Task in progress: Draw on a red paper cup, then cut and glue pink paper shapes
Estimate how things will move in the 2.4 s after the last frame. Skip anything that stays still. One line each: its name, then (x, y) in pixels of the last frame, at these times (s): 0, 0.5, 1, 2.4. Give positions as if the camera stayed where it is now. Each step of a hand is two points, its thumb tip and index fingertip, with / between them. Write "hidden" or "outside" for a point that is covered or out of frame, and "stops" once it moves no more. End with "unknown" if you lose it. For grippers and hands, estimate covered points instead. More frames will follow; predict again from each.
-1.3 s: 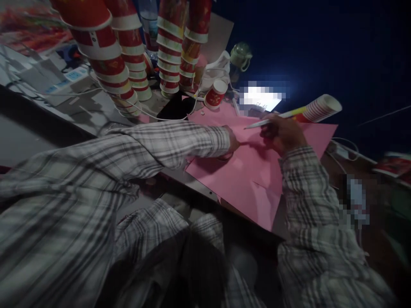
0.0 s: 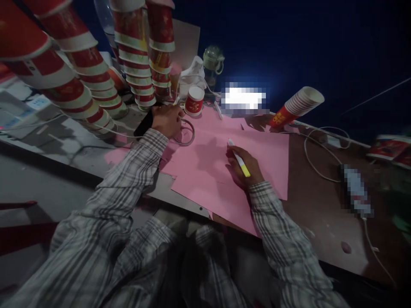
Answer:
white and yellow pen: (240, 160) (233, 159) (239, 158) (273, 152)
metal bangle ring: (184, 132) (179, 125) stops
left hand: (179, 118)/(182, 116) (201, 136)/(202, 136) (199, 134)/(200, 133) (204, 143)/(199, 135)
right hand: (229, 160)/(228, 148) (219, 168)/(224, 147) (232, 159)/(230, 147) (255, 149)/(261, 134)

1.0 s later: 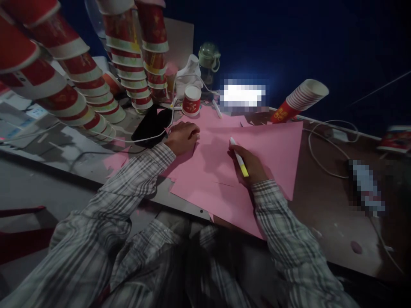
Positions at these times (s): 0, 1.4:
white and yellow pen: (240, 158) (275, 150)
left hand: (198, 135)/(198, 134) (203, 143)/(197, 136)
right hand: (233, 159)/(230, 147) (255, 148)/(261, 133)

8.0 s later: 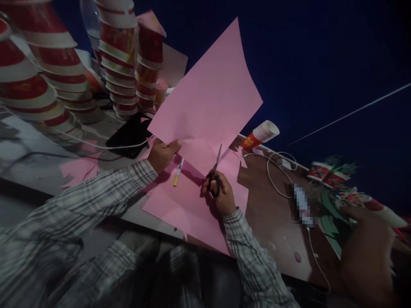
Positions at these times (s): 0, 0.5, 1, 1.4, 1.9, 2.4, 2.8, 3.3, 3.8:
black-handled scissors: (215, 173) (216, 174) (216, 174) (214, 174) (213, 175) (212, 176) (211, 177) stops
large pink paper sheet: (209, 103) (212, 110) (213, 104) (215, 98) (217, 107) (220, 105) (222, 104) (214, 113) (218, 112)
left hand: (183, 141)/(179, 146) (184, 142)/(184, 144) (183, 140)/(181, 141) (183, 138)/(181, 134) (183, 139)/(182, 134) (183, 135)/(181, 133) (180, 135)/(180, 134) stops
right hand: (213, 178)/(209, 172) (213, 180)/(209, 174) (212, 180)/(209, 175) (208, 181)/(208, 173) (207, 183)/(207, 174) (207, 182)/(206, 174) (204, 183)/(205, 175) stops

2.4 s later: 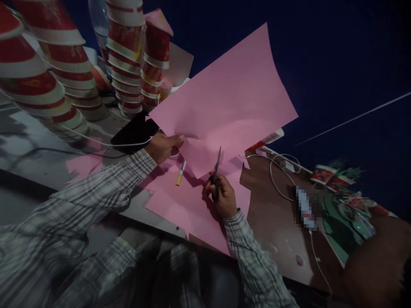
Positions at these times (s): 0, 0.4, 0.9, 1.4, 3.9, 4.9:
black-handled scissors: (216, 176) (214, 177) (212, 178) (213, 178) (208, 181) (207, 181)
large pink paper sheet: (226, 104) (227, 104) (218, 113) (223, 112) (251, 133) (234, 141)
left hand: (187, 135)/(186, 132) (185, 134)/(185, 133) (185, 132)/(182, 132) (187, 134)/(182, 135) (185, 140)/(182, 140) (185, 141)/(187, 138)
right hand: (210, 182)/(210, 174) (207, 183)/(208, 175) (205, 185)/(206, 176) (208, 186)/(207, 175) (201, 189)/(200, 179) (201, 188)/(200, 181)

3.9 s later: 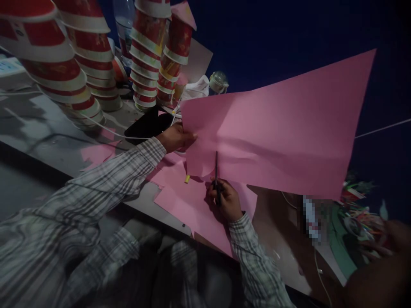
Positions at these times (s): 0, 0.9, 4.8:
black-handled scissors: (217, 181) (216, 181) (365, 228)
large pink paper sheet: (273, 137) (253, 143) (220, 213)
right hand: (210, 188)/(209, 179) (211, 187)/(209, 180) (386, 258)/(346, 211)

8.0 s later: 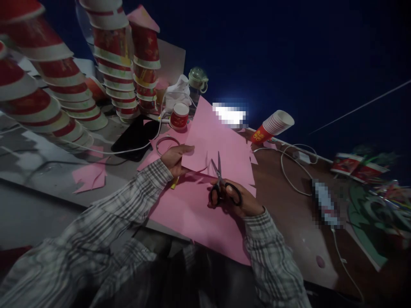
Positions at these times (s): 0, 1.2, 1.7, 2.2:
black-handled scissors: (222, 185) (230, 179) (223, 172) (216, 178)
left hand: (195, 149)/(203, 145) (198, 159)/(205, 153) (199, 162)/(197, 156) (195, 144)/(199, 144)
right hand: (226, 186)/(212, 184) (231, 177)/(222, 188) (229, 169)/(218, 176) (220, 176)/(208, 176)

